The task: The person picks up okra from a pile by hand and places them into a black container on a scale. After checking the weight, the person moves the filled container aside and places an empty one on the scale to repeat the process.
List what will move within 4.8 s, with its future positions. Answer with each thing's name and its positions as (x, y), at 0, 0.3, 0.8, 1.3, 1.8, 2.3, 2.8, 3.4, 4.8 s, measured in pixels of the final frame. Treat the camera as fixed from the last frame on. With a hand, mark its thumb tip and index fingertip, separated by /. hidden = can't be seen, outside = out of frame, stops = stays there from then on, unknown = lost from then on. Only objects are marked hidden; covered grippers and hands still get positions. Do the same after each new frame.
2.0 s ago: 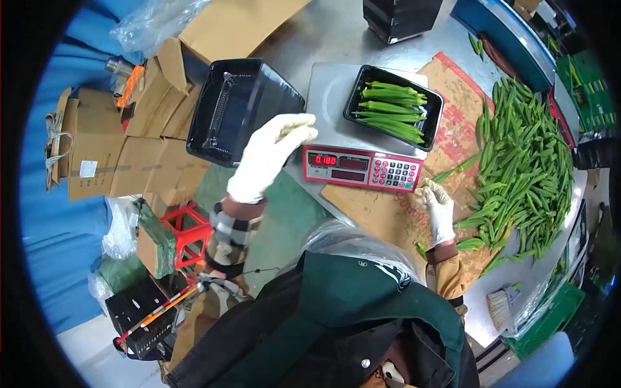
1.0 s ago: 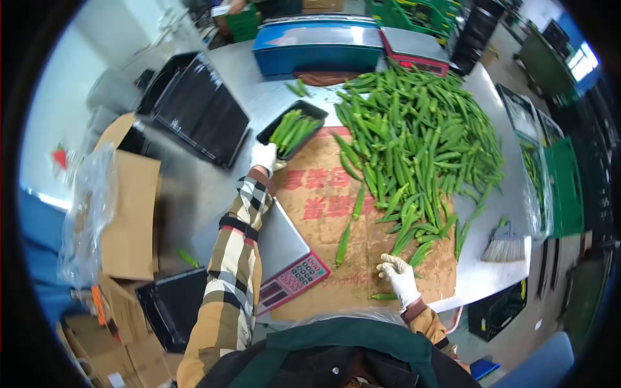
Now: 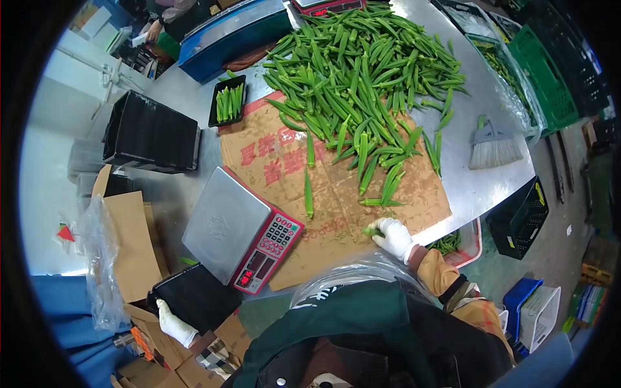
black plastic tray: (163, 299) (125, 300) (212, 250) stops
bunch of okra pods: hidden hidden hidden hidden (362, 161) (374, 131) (390, 214) (345, 207) (192, 267)
bunch of okra pods: hidden hidden hidden hidden hidden (430, 146) (395, 184) (393, 180) (211, 272)
okra pod: (373, 232) (388, 154) (432, 180) (472, 207) hidden hidden hidden hidden hidden
left hand: (159, 301)/(159, 298) (151, 295)/(145, 293) (255, 222)/(247, 211) (316, 191)/(302, 181) (375, 177)/(369, 152) (374, 142)/(365, 130) (384, 212)/(389, 206) (357, 215)/(354, 199) (176, 291)/(169, 283)
right hand: (375, 236)/(372, 229) (378, 157)/(380, 159) (365, 139)/(373, 143) (465, 213)/(467, 213) (412, 141)/(407, 133) (425, 156)/(440, 137) (407, 190)/(398, 176) (386, 178)/(379, 169) (266, 213)/(262, 218)

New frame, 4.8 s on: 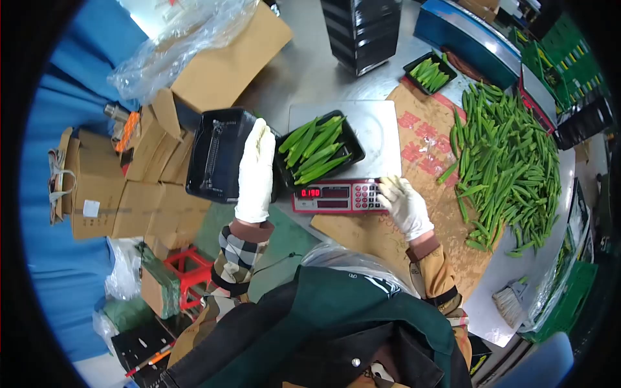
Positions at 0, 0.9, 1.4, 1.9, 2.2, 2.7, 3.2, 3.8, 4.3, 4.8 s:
black plastic tray: (319, 150) (348, 129) (438, 106) (422, 63) stops
black plastic tray: hidden hidden hidden hidden hidden (215, 137) (339, 135) (339, 151) stops
bunch of okra pods: (310, 142) (345, 115) (437, 99) (422, 59) stops
bunch of okra pods: (322, 165) (352, 146) (441, 111) (423, 69) stops
left hand: (268, 139)/(262, 124) (314, 149)/(314, 137) (422, 113)/(422, 111) (407, 65)/(404, 64) (410, 80)/(399, 66) (231, 151)/(232, 152) (332, 164)/(332, 157) (492, 165)/(484, 160) (476, 205)/(474, 186) (422, 214)/(423, 192)
right hand: (403, 178)/(389, 175) (418, 210)/(407, 205) (434, 211)/(425, 206) (458, 217)/(450, 212) (455, 208)/(448, 202) (424, 221)/(417, 214) (439, 232)/(434, 225) (502, 196)/(506, 197) (478, 210)/(475, 204) (490, 296)/(490, 291)

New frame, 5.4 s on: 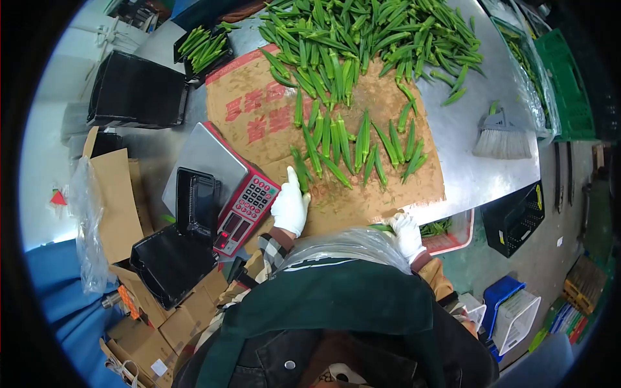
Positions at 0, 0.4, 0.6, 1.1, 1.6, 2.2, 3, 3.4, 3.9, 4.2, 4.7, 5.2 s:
black plastic tray: (198, 203) (198, 203) (198, 203) (198, 203) (198, 203) (198, 203) (198, 203) (198, 203) (210, 169) stops
bunch of okra pods: hidden hidden hidden (307, 148) (341, 215) (344, 201) (303, 124) (178, 181) (193, 152) (173, 185) (184, 179) (176, 181)
bunch of okra pods: hidden hidden hidden hidden hidden (428, 145) (395, 139) (402, 149) (341, 160) (266, 161) (198, 161) (204, 184)
left hand: (307, 198)/(288, 169) (298, 189)/(297, 187) (297, 159)/(280, 151) (315, 158)/(292, 136) (334, 225)/(337, 209) (340, 196)/(344, 191) (315, 152)/(304, 137) (200, 174)/(188, 169) (208, 147)/(199, 142) (186, 178)/(186, 153) (166, 160)/(177, 149) (133, 218)/(143, 206)
right hand: (386, 235)/(385, 222) (382, 230)/(380, 218) (388, 237)/(387, 227) (393, 236)/(392, 231) (413, 221)/(411, 215) (424, 156)/(429, 146) (394, 156)/(407, 141) (398, 163)/(401, 153) (340, 176)/(333, 155) (268, 178)/(262, 163) (192, 179)/(198, 158) (365, 155)/(372, 137)

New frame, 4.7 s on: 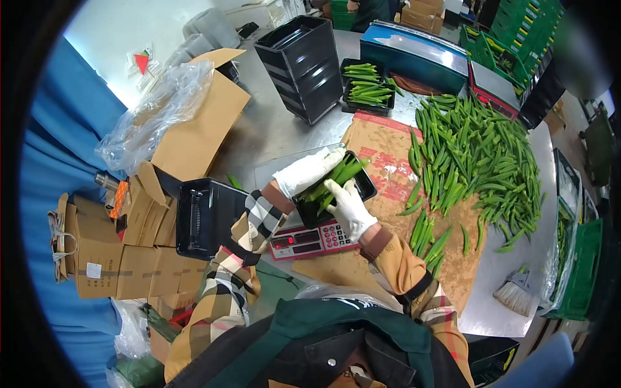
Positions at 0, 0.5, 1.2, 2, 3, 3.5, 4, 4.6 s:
black plastic tray: (333, 189) (333, 189) (333, 189) (333, 189) (333, 189) (333, 189) (348, 166) (371, 92)
bunch of okra pods: (330, 180) (327, 176) (327, 176) (327, 176) (327, 176) (327, 176) (342, 158) (368, 87)
bunch of okra pods: (345, 177) (341, 197) (341, 197) (341, 197) (341, 197) (341, 197) (349, 177) (372, 99)
left hand: (338, 156)/(340, 154) (246, 162)/(256, 160) (269, 182)/(272, 179) (328, 195)/(322, 189) (349, 193)/(350, 190) (307, 186)/(305, 174) (321, 177)/(321, 175) (350, 93)/(346, 92)
right hand: (329, 184)/(337, 172) (436, 256)/(446, 247) (429, 274)/(435, 272) (427, 273)/(436, 273) (428, 263)/(432, 252) (429, 329)/(431, 329) (413, 290)/(417, 288) (411, 282)/(412, 289)

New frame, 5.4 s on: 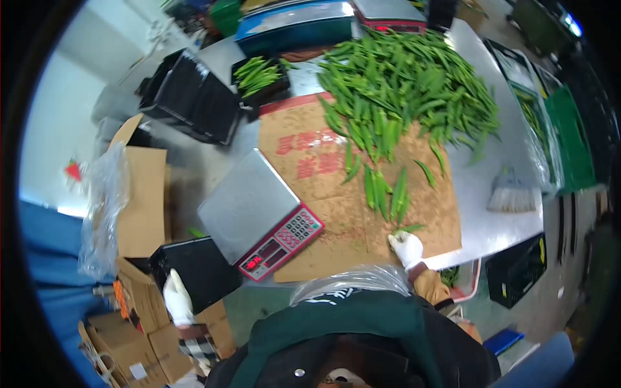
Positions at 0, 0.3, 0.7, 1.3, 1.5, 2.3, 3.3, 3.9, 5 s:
black plastic tray: (164, 270) (155, 276) (238, 219) stops
bunch of okra pods: (375, 189) (375, 189) (375, 189) (378, 184) (370, 191) (345, 150) (379, 167) (375, 189) (225, 220)
bunch of okra pods: (400, 194) (400, 194) (400, 194) (408, 195) (420, 202) (444, 222) (423, 164) (397, 192) (242, 229)
left hand: (169, 269)/(173, 271) (157, 283)/(162, 278) (245, 232)/(241, 229) (387, 194)/(361, 168) (372, 202)/(362, 182) (358, 154)/(352, 148) (392, 174)/(391, 164) (361, 161)/(388, 167) (182, 234)/(186, 226)
right hand: (389, 237)/(395, 241) (397, 229)/(403, 240) (408, 217)/(414, 217) (405, 214)/(419, 196) (417, 218)/(429, 206) (441, 230)/(447, 224) (426, 172)/(432, 161) (397, 192)/(389, 178) (365, 154)/(373, 139)

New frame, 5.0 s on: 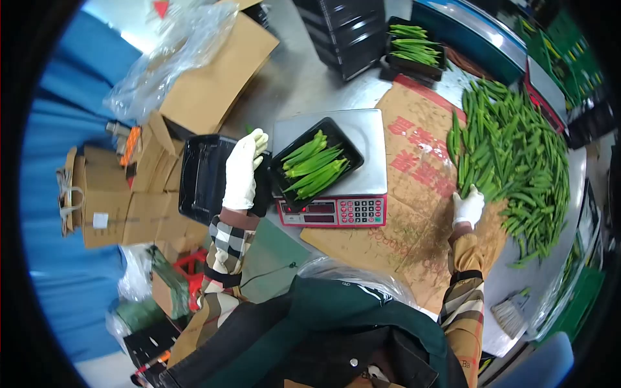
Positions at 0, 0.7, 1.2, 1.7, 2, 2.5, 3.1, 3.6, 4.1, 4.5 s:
black plastic tray: (316, 163) (353, 161) (355, 162) (356, 160) (356, 160) (359, 158) (421, 53) stops
black plastic tray: hidden hidden hidden hidden hidden hidden hidden hidden (195, 167) (213, 109)
bunch of okra pods: (309, 157) (351, 152) (353, 151) (355, 150) (355, 150) (359, 149) (419, 48) stops
bunch of okra pods: (319, 178) (353, 176) (353, 177) (354, 175) (354, 175) (358, 174) (418, 64) (420, 53) stops
okra pod: hidden (434, 153) (411, 166) (430, 150) (440, 147) hidden hidden hidden hidden hidden
okra pod: hidden hidden hidden hidden hidden (347, 133) (411, 37) (419, 38) stops
left hand: (252, 140)/(260, 133) (319, 141)/(309, 124) (313, 164)/(311, 156) (303, 159)/(300, 147) (272, 149)/(272, 140) (324, 165)/(320, 158) (389, 54)/(384, 54) (393, 56)/(382, 40) (212, 166)/(212, 163) (266, 157)/(266, 147)
right hand: (457, 193)/(472, 187) (429, 169)/(435, 156) (419, 171)/(421, 158) (409, 168)/(417, 151) (432, 162)/(439, 149) (422, 179)/(425, 167) (424, 216)/(430, 207) (424, 216)/(430, 207) (422, 218)/(429, 208) (420, 223)/(428, 211)

